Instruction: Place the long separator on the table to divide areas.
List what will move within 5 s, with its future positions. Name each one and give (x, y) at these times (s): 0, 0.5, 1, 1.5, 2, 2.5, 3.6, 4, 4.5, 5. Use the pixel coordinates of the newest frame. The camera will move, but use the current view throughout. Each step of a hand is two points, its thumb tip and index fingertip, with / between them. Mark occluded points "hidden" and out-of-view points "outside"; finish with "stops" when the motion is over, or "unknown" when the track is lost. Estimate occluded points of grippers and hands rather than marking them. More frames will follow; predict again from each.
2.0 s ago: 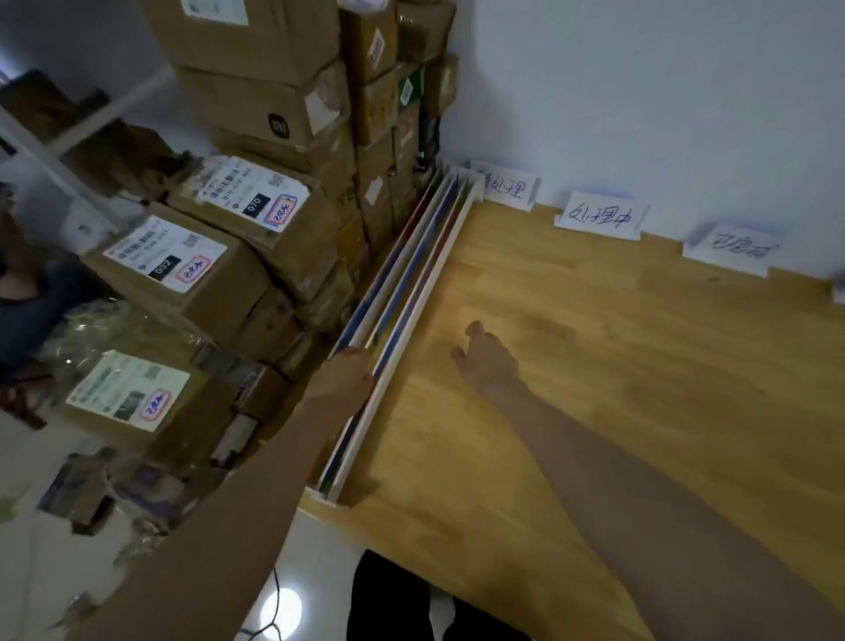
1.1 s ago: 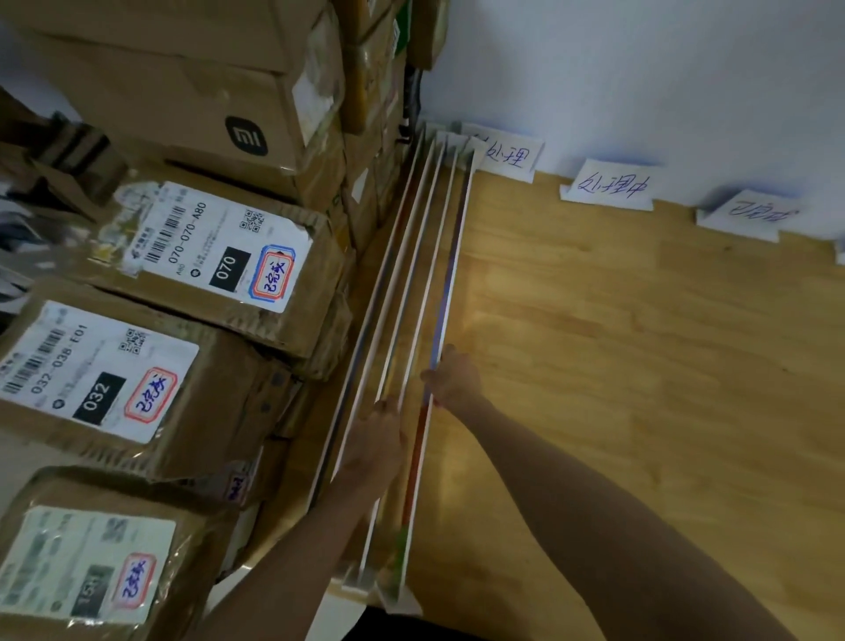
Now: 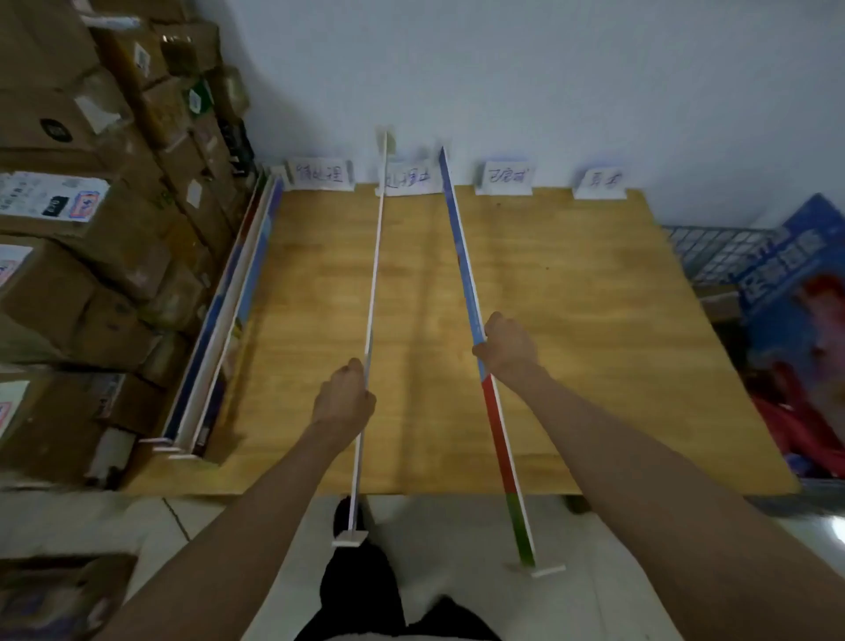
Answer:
long separator with blue, red and green side: (478, 330) (643, 328) (707, 305) (707, 303) (695, 298) (694, 298) (698, 304) (702, 304) (704, 294) (704, 294)
long white separator: (370, 324) (502, 301) (553, 291) (569, 305) (576, 300) (583, 294) (583, 298) (591, 295) stops
left hand: (364, 391)/(358, 376) (493, 362)/(488, 348) (551, 340)/(546, 330) (585, 346)/(575, 337) (601, 340)/(587, 328) (615, 365)/(601, 354) (622, 369)/(610, 359) (630, 357)/(607, 346) (562, 286)/(536, 276) (398, 325)/(371, 309)
right hand: (481, 346)/(493, 334) (645, 335)/(658, 330) (710, 312)/(722, 307) (715, 304)/(723, 299) (713, 301)/(710, 297) (709, 356)/(726, 354) (730, 368)/(741, 364) (735, 343)/(750, 335) (656, 271)/(650, 247) (515, 286)/(514, 256)

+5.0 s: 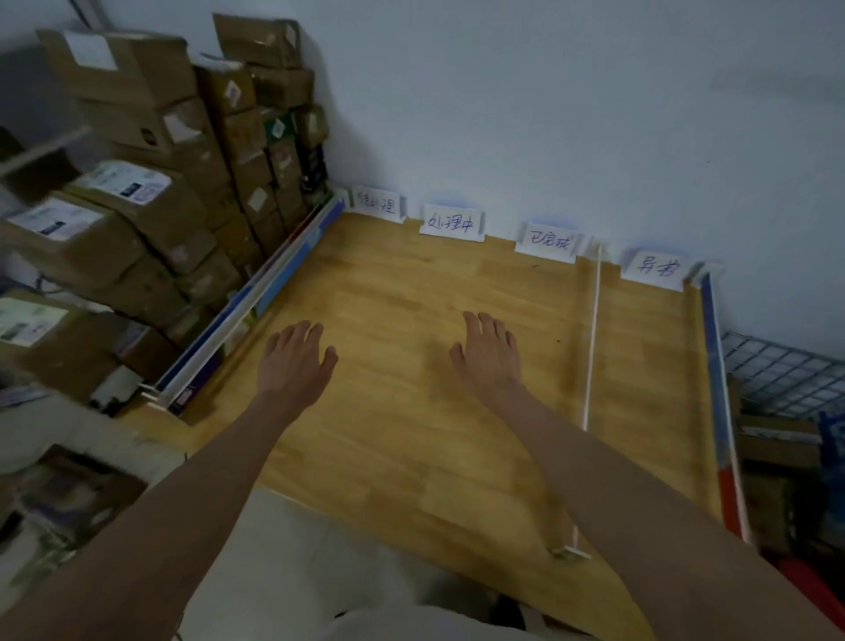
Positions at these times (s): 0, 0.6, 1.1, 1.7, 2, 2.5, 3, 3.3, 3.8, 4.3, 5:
long white separator with blue printed side: (261, 301) (261, 301) (261, 301) (276, 303) (290, 309) (331, 340) (426, 369) (450, 362) (461, 350) stops
long white separator with multicolored side: (251, 297) (251, 297) (251, 297) (254, 296) (249, 294) (259, 316) (307, 320) (325, 318) (340, 314) stops
left hand: (331, 346)/(317, 326) (204, 337)/(197, 338) (204, 328)/(207, 329) (208, 335)/(206, 331) (203, 340)/(198, 336) (203, 375)/(199, 366) (257, 373)/(252, 364) (287, 362)/(282, 356) (308, 359)/(303, 352) (313, 358)/(310, 353) (306, 367)/(314, 347)
right hand: (457, 341)/(469, 313) (315, 328)/(330, 308) (259, 304)/(274, 299) (242, 318)/(262, 316) (268, 323)/(282, 318) (306, 370)/(314, 361) (393, 394)/(410, 389) (421, 380)/(437, 375) (436, 370)/(452, 366) (438, 372)/(452, 371) (440, 390)/(451, 383)

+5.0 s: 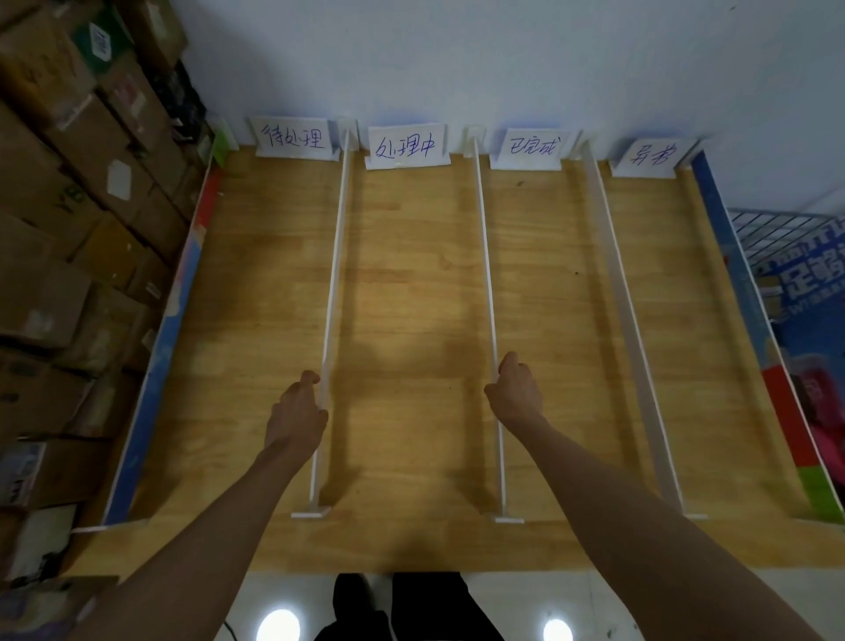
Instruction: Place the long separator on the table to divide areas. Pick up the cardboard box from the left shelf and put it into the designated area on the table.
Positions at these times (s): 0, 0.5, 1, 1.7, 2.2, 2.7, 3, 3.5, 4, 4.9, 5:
long separator with green, red and blue side: (168, 328) (168, 328) (168, 328) (168, 328) (181, 323) (194, 315) stops
left hand: (319, 410)/(315, 379) (325, 407)/(317, 379) (271, 361)/(253, 344) (132, 439)/(118, 416) (128, 427)/(137, 400) (134, 420)/(148, 395) (160, 400)/(148, 373) (114, 413)/(102, 378) outside outside outside
right hand: (497, 385)/(505, 371) (488, 383)/(496, 369) (442, 318)/(449, 289) (310, 384)/(331, 360) (322, 408)/(331, 383) (320, 404)/(330, 379) (315, 390)/(334, 367) (280, 375)/(298, 338) (32, 388)/(82, 337) outside outside

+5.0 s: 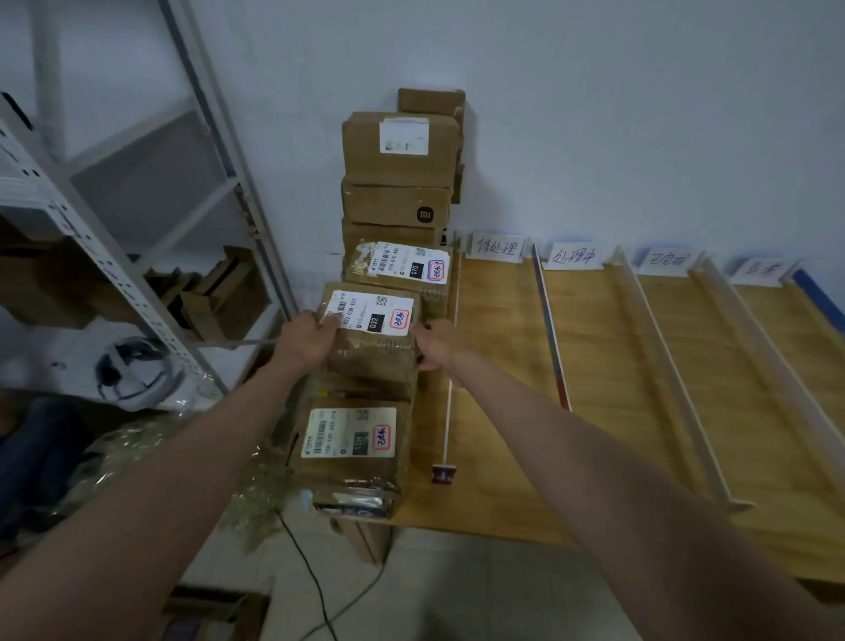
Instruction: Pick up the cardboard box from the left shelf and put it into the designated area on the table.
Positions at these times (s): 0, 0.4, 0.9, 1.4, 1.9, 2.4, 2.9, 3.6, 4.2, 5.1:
cardboard box with 032 label: (372, 329) (383, 332) (473, 371) (629, 393) (699, 378) (683, 336) (673, 308) (689, 289) (666, 281) (668, 287)
left hand: (338, 310)/(324, 320) (347, 305)/(334, 311) (453, 317)/(445, 321) (576, 341)/(550, 327) (634, 362)/(604, 354) (621, 322)/(597, 318) (607, 303)/(586, 303) (641, 289)/(623, 287) (615, 298)/(598, 296) (604, 294)/(584, 291)
right hand: (411, 321)/(410, 335) (427, 310)/(438, 313) (509, 359)/(506, 373) (672, 390)/(661, 410) (744, 375)/(726, 395) (720, 331)/(710, 355) (703, 298)/(695, 322) (711, 284)/(708, 303) (688, 277)/(684, 293) (707, 290)/(711, 281)

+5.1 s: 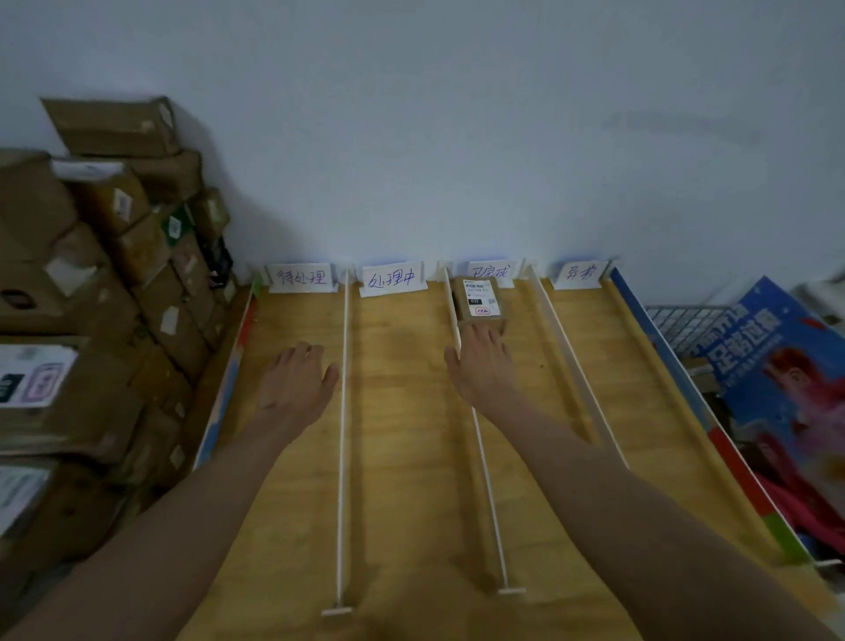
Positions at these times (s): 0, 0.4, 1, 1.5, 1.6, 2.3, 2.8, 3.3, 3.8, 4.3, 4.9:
cardboard box with white and yellow label: (29, 205) (29, 205) (29, 205) (29, 205) (15, 204) outside (25, 186) (320, 299) (557, 449) (672, 447) (676, 371)
left hand: (334, 364)/(320, 357) (238, 419)/(222, 399) outside outside outside outside outside (133, 271)/(150, 241) (444, 430)/(429, 392) (577, 424)/(551, 392) (594, 347)/(572, 332)
right hand: (450, 344)/(463, 329) (386, 371)/(399, 339) (161, 398)/(192, 361) outside/(16, 233) outside outside outside/(6, 199) (296, 326)/(345, 340) (616, 489)/(628, 498) (748, 478)/(748, 488) (722, 375)/(728, 395)

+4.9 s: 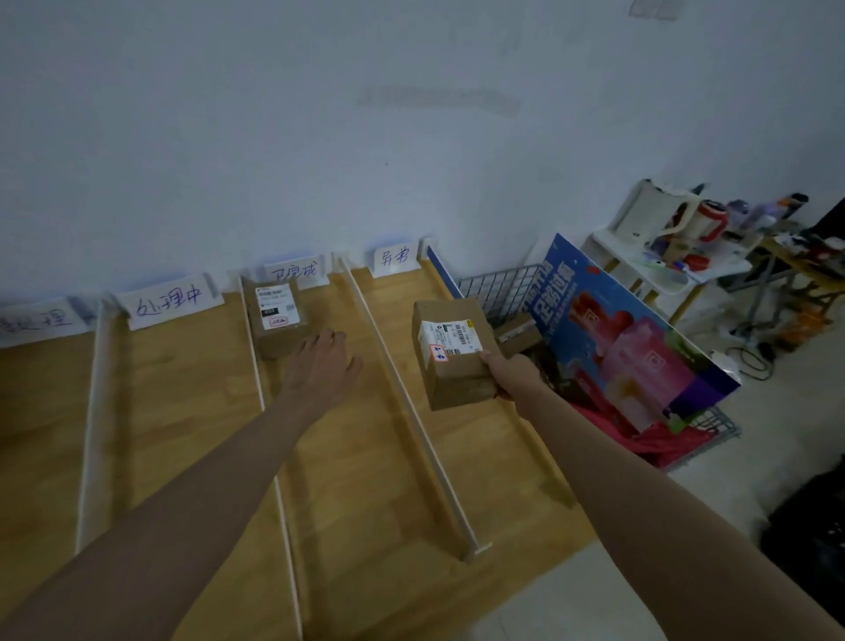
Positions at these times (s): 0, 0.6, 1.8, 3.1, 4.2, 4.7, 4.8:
cardboard box with white and yellow label: (456, 352) (407, 300) (392, 294) stops
left hand: (357, 351)/(341, 338) (352, 318)/(334, 310) (193, 381)/(159, 371) unknown
right hand: (483, 351)/(498, 365) (429, 295)/(442, 305) (294, 324)/(298, 303) outside outside outside outside

